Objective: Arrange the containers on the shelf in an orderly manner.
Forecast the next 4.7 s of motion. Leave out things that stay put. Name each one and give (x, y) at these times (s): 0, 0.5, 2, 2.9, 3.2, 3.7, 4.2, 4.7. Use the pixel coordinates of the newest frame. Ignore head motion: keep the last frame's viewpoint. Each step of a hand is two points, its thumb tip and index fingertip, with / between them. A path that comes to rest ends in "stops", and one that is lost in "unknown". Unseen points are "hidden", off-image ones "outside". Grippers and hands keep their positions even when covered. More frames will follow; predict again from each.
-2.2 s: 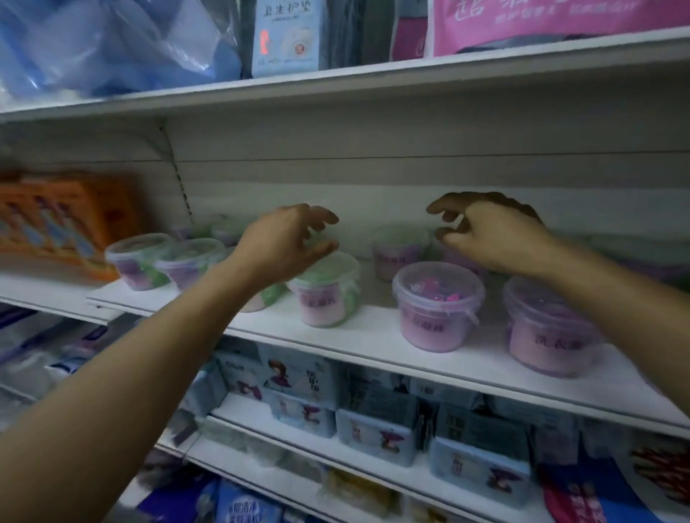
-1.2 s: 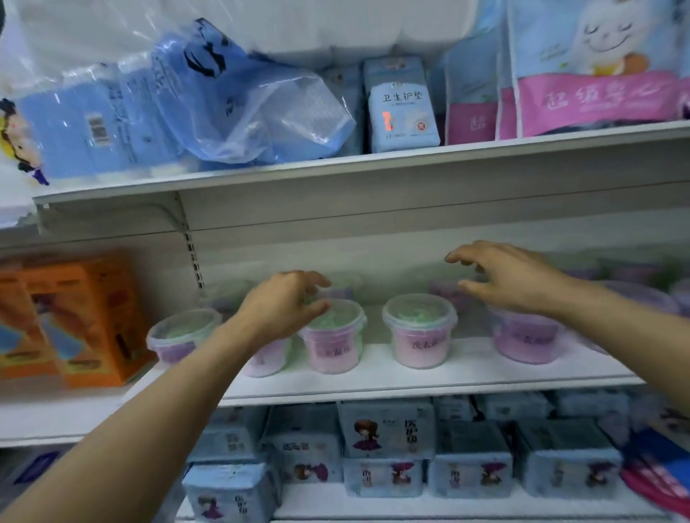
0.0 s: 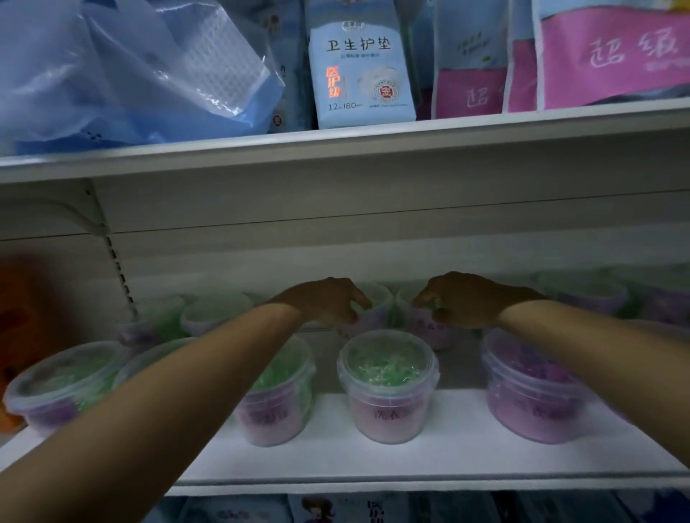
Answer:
clear tub of green and purple laundry pods: (151, 324) (151, 324) (151, 324) (226, 316) stops
clear tub of green and purple laundry pods: (216, 315) (216, 315) (216, 315) (271, 316) (290, 313) stops
clear tub of green and purple laundry pods: (364, 310) (361, 309) (352, 318) stops
left hand: (357, 315)/(371, 300) (365, 313)/(362, 298) (226, 297)/(238, 284) (223, 317)/(226, 302) (228, 298)/(229, 279) (299, 376)/(287, 296) outside outside
right hand: (433, 308)/(411, 300) (419, 308)/(404, 296) (328, 298)/(321, 289) (282, 315)/(271, 308) (276, 305)/(267, 288) (449, 368)/(450, 312) outside outside

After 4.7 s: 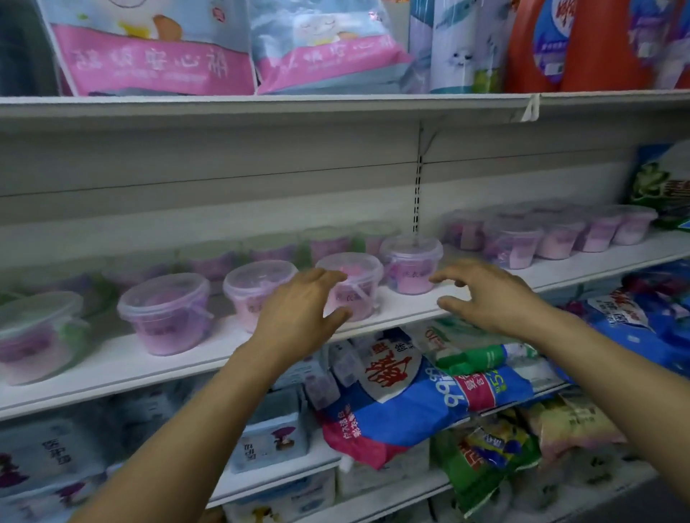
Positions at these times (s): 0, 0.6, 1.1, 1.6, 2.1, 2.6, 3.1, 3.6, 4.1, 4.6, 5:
clear tub of purple laundry pods: (166, 313) (166, 313) (166, 313) (166, 313) (166, 313) (166, 313) (166, 313) (181, 309) (213, 292) (203, 293) (207, 294)
clear tub of pink laundry pods: (259, 293) (259, 293) (259, 293) (259, 293) (271, 293) (284, 279) (280, 278) (276, 281) (277, 281) (294, 277) (294, 277)
clear tub of pink laundry pods: (351, 285) (358, 280) (356, 266) (354, 266) (343, 270) (343, 270) (340, 272) (353, 267) stops
left hand: (351, 304)/(345, 266) (359, 291)/(356, 264) (350, 273)/(351, 247) (327, 274)/(333, 242) (266, 310)/(262, 274) (278, 284)/(280, 261) (247, 288)/(263, 247) (182, 317)/(171, 291) (216, 296)/(206, 275) (122, 282)/(130, 279) (9, 340)/(28, 312)
right hand: (439, 299)/(429, 276) (430, 263)/(419, 247) (421, 254)/(410, 243) (412, 259)/(406, 241) (341, 273)/(333, 248) (340, 272)/(333, 264) (329, 266)/(326, 252) (286, 277)/(274, 269) (284, 276)/(275, 269) (200, 285)/(202, 266) (168, 287)/(181, 273)

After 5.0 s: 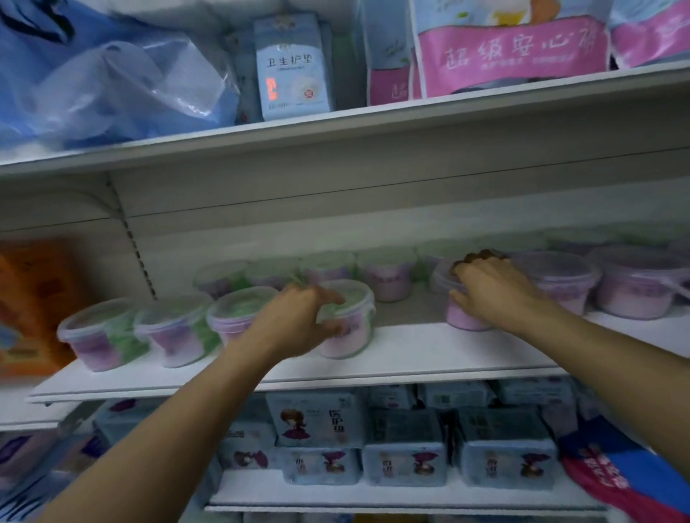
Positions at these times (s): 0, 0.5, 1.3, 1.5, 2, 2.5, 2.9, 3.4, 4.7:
clear tub of green and purple laundry pods: (176, 329) (176, 329) (176, 329) (176, 329) (176, 329) (176, 329) (176, 329) (204, 322) (240, 314)
clear tub of green and pink laundry pods: (240, 316) (240, 316) (240, 316) (257, 326) (311, 307) (323, 306) (305, 306) (305, 307) (320, 305)
clear tub of green and pink laundry pods: (343, 318) (390, 303) (396, 301) (393, 301) (391, 301) (385, 301) (393, 298) stops
left hand: (341, 320)/(343, 296) (403, 302)/(395, 281) (341, 306)/(342, 285) (265, 320)/(262, 284) (309, 310)/(312, 300) (330, 310)/(333, 290) (270, 302)/(279, 280) (189, 327)/(206, 305) (127, 315)/(129, 291)
right hand: (453, 285)/(456, 271) (459, 291)/(453, 277) (404, 297)/(391, 270) (383, 298)/(380, 279) (374, 298)/(379, 288) (364, 296)/(371, 284) (330, 280)/(343, 269) (297, 305)/(302, 294) (228, 311)/(235, 291)

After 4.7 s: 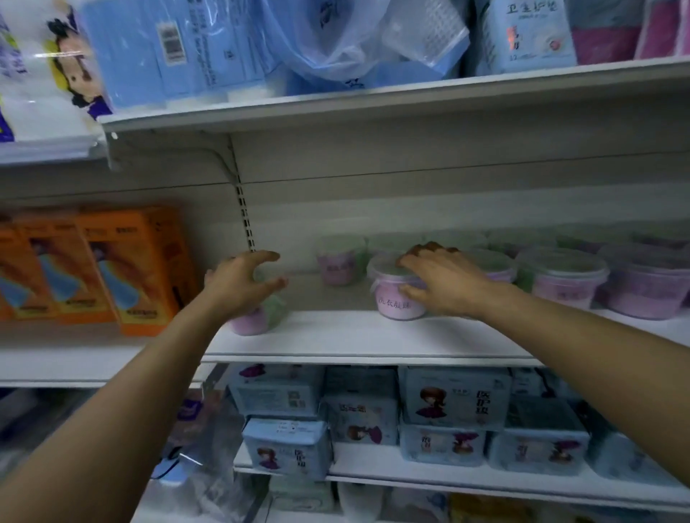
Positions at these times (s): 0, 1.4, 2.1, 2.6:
clear tub of green and purple laundry pods: (254, 311) (336, 286) stops
left hand: (289, 279)/(280, 256) (339, 269)/(346, 260) (446, 287)/(446, 256) (581, 294)/(587, 262)
right hand: (399, 282)/(397, 262) (439, 268)/(430, 242) (514, 290)/(500, 252) outside/(662, 263)

